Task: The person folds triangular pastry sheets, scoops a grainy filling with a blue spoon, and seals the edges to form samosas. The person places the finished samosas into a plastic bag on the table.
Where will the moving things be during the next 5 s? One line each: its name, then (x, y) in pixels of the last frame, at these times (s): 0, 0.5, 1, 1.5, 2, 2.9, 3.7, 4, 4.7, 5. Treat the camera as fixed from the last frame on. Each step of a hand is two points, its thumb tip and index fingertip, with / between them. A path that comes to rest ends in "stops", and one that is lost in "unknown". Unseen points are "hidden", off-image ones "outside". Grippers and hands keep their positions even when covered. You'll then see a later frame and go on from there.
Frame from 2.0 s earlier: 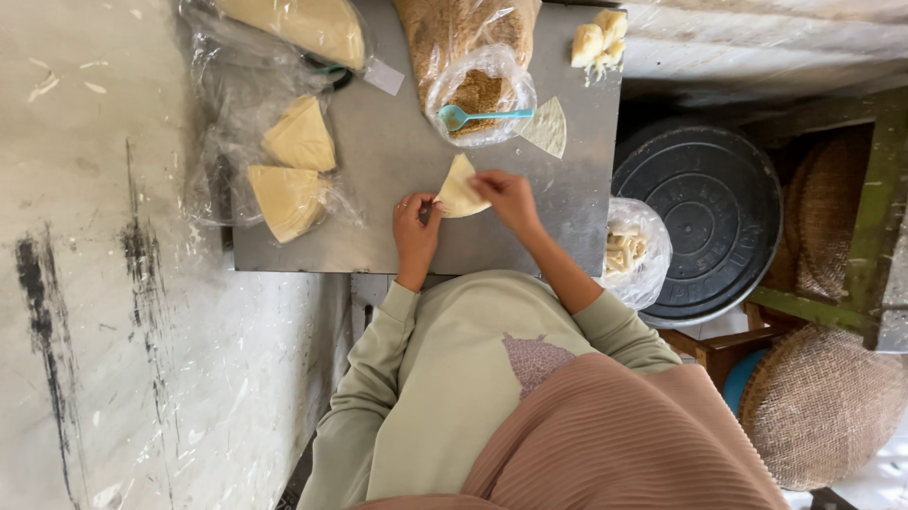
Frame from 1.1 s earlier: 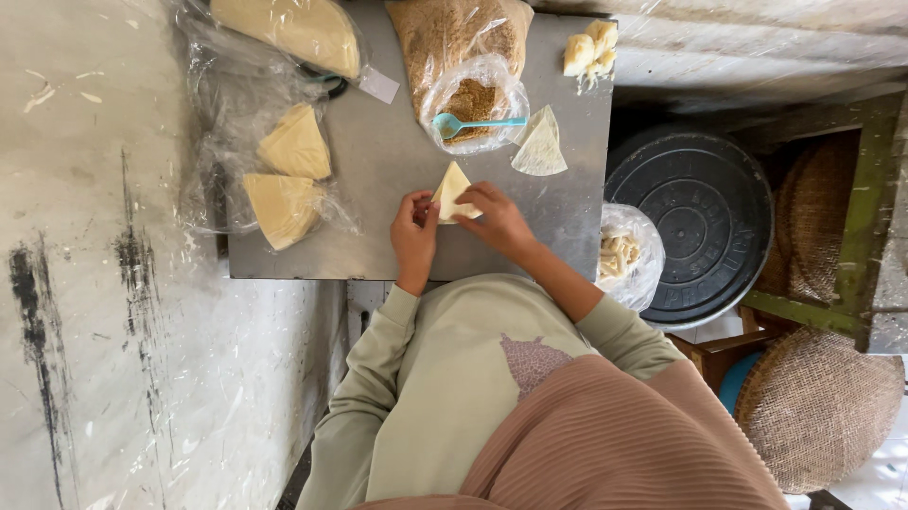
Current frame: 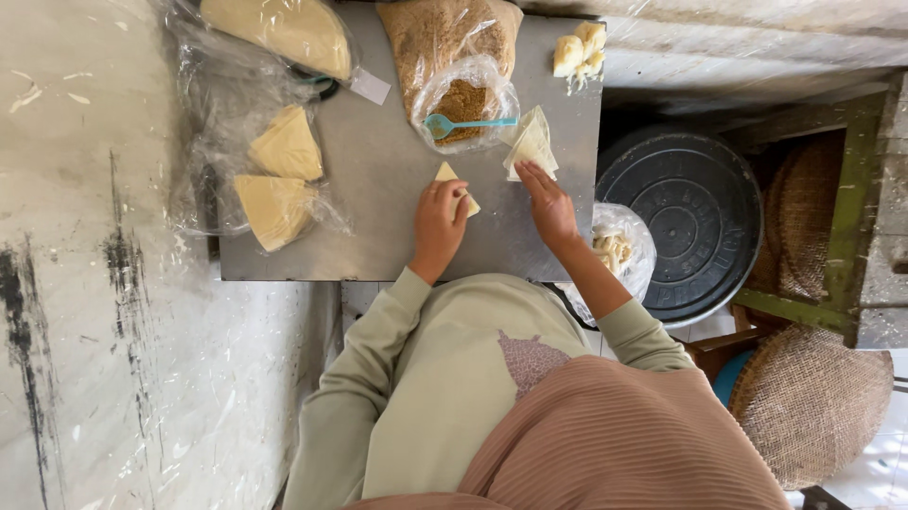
triangular pastry sheet: (531, 153) (536, 147) (524, 125) (531, 136) (524, 138) (520, 138) (518, 140) (524, 144) stops
left hand: (467, 198)/(462, 187) (512, 163)/(500, 155) (512, 160)/(498, 156) (513, 159)/(501, 157) (513, 160)/(502, 157) (510, 162)/(500, 159) (510, 162)/(501, 159) (510, 164)/(500, 160) (477, 156)/(471, 155) (403, 107)/(406, 97)
right hand: (538, 192)/(519, 164) (572, 143)/(571, 115) (595, 126)/(572, 82) (572, 147)/(547, 132) (562, 164)/(533, 128) (568, 150)/(528, 124) (564, 172)/(528, 140) (571, 181)/(533, 170) (495, 116)/(505, 110) (502, 117)/(511, 102)

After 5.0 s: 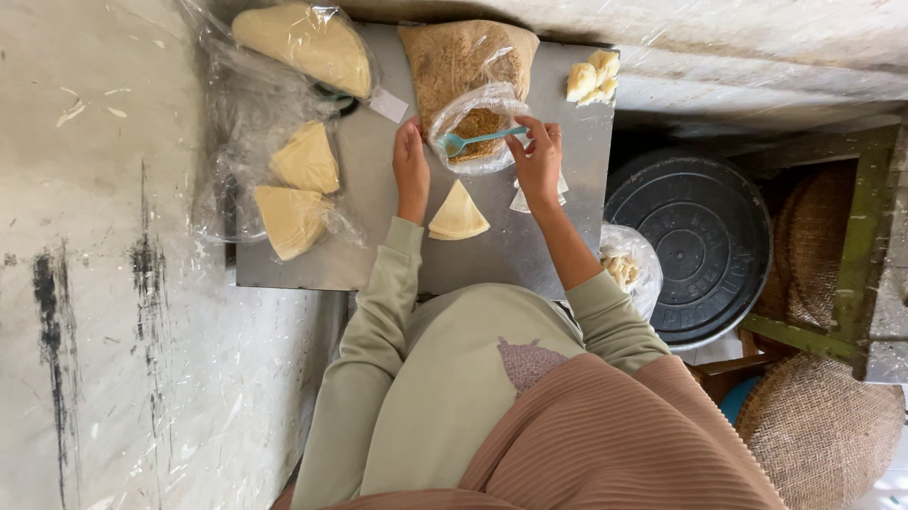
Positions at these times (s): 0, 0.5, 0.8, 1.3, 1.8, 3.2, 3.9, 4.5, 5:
blue plastic spoon: (481, 137) (485, 151) (479, 148) (485, 147) (532, 164) (483, 135) stops
triangular pastry sheet: (524, 195) (524, 195) (524, 195) (524, 195) (524, 195) (536, 173) (561, 154) (559, 146) (549, 139)
left hand: (411, 127)/(415, 117) (437, 131)/(431, 123) (429, 143)/(429, 142) (429, 146)/(425, 139) (489, 185)/(481, 176) (513, 186)/(512, 174) (516, 194)/(525, 178) (525, 176)/(523, 171) (522, 181)/(527, 175)
right hand: (508, 138)/(517, 124) (509, 156)/(519, 141) (491, 159)/(489, 149) (504, 154)/(498, 146) (564, 178)/(554, 169) (532, 182)/(539, 137) (553, 179)/(559, 171) (546, 184)/(546, 165) (546, 178)/(545, 174)

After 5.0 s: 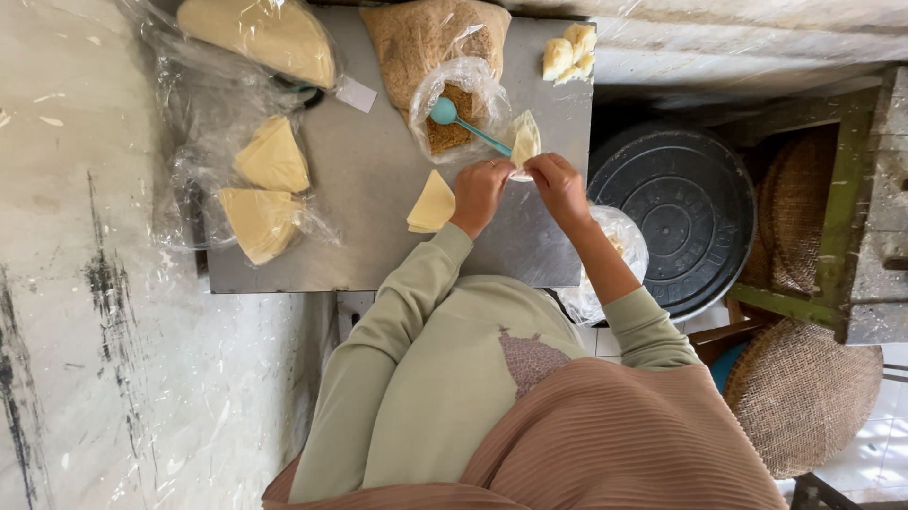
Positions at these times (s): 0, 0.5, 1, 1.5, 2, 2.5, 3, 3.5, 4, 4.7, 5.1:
triangular pastry sheet: (524, 152) (524, 148) (520, 151) (523, 148) (519, 150) (515, 151) (516, 140) (572, 140) (600, 214) hidden hidden
triangular pastry sheet: hidden hidden hidden hidden hidden hidden hidden hidden (435, 208) (429, 210) (553, 144)
left hand: (507, 174)/(512, 168) (506, 174)/(516, 166) (510, 165)/(508, 164) (514, 173)/(516, 163) (511, 156)/(504, 156) (505, 156)/(502, 149) (506, 175)/(509, 154) (505, 180)/(510, 161) (411, 223)/(397, 202) (418, 232)/(404, 211) (422, 223)/(413, 213)
right hand: (531, 170)/(529, 165) (536, 178)/(526, 168) (526, 167)/(523, 162) (535, 168)/(530, 163) (524, 156)/(530, 154) (543, 177)/(521, 144) (543, 158)/(525, 128) (588, 148)/(593, 139) (602, 218)/(600, 208) (447, 204)/(446, 200) (554, 158)/(558, 141)

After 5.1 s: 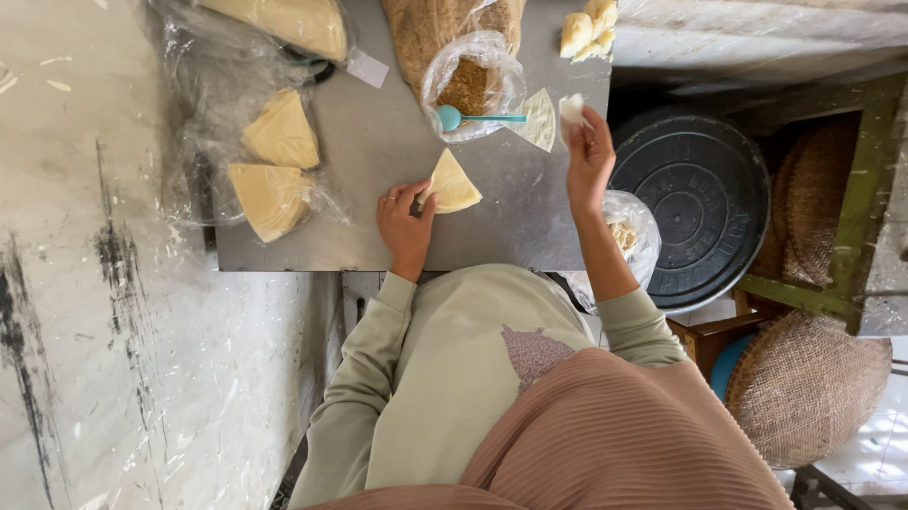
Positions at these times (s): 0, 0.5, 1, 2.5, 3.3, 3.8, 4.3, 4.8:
triangular pastry sheet: (572, 113) (528, 121) stops
triangular pastry sheet: (451, 186) (451, 186) (447, 184) (532, 147) (534, 158) stops
left hand: (434, 197)/(425, 186) (436, 207)/(426, 185) (432, 211)/(424, 181) (507, 152)/(503, 149) (520, 153)/(508, 148) stops
right hand: (570, 132)/(574, 116) (488, 186)/(486, 178) (467, 175)/(464, 174) (526, 162)/(523, 152) (600, 102)/(577, 57) (564, 141)/(536, 121) (575, 149)/(532, 121) (584, 138)/(540, 104)

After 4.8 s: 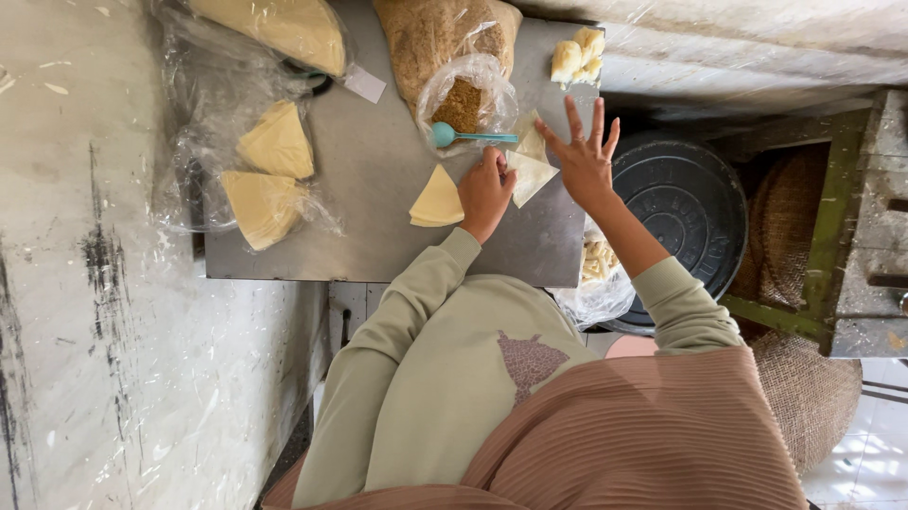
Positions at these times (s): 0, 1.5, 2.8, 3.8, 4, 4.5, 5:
blue plastic spoon: (470, 136) (468, 132) (477, 130) (561, 171) (519, 151) (455, 111) (453, 110)
right hand: (580, 157)/(538, 122) (504, 148)/(504, 131) (511, 145)/(509, 138) (585, 194)/(590, 188) (547, 182)/(551, 173) (457, 154)/(453, 118) (552, 170)/(563, 164)

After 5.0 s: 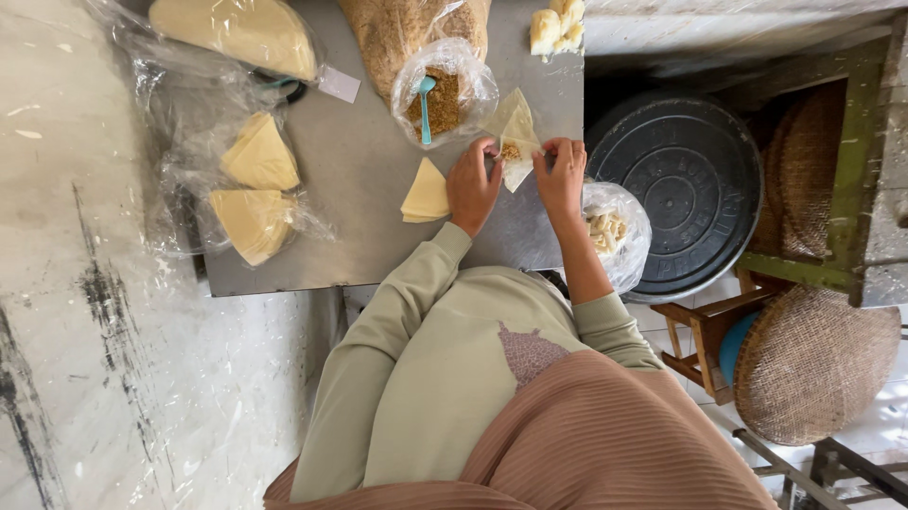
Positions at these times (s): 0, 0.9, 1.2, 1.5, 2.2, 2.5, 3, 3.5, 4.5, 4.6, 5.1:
triangular pastry sheet: (516, 152) (518, 140) (519, 139) (520, 136) (516, 137) (517, 135) (515, 131) (515, 133) (577, 120) (605, 153) (592, 201)
left hand: (503, 160)/(491, 140) (508, 151)/(505, 150) (511, 145)/(507, 144) (508, 152)/(518, 147) (513, 142)/(505, 143) (513, 139)/(507, 138) (511, 131)/(503, 129) (510, 128)/(504, 127) (500, 186)/(499, 159) (479, 195)/(479, 173) (410, 214)/(382, 204)
right hand: (538, 155)/(549, 148) (525, 156)/(536, 144) (527, 154)/(532, 144) (529, 151)/(538, 142) (528, 153)/(525, 140) (526, 147)/(525, 140) (522, 133)/(530, 126) (527, 133)/(523, 122) (594, 121)/(591, 114) (626, 154)/(622, 150) (600, 199)/(600, 184)

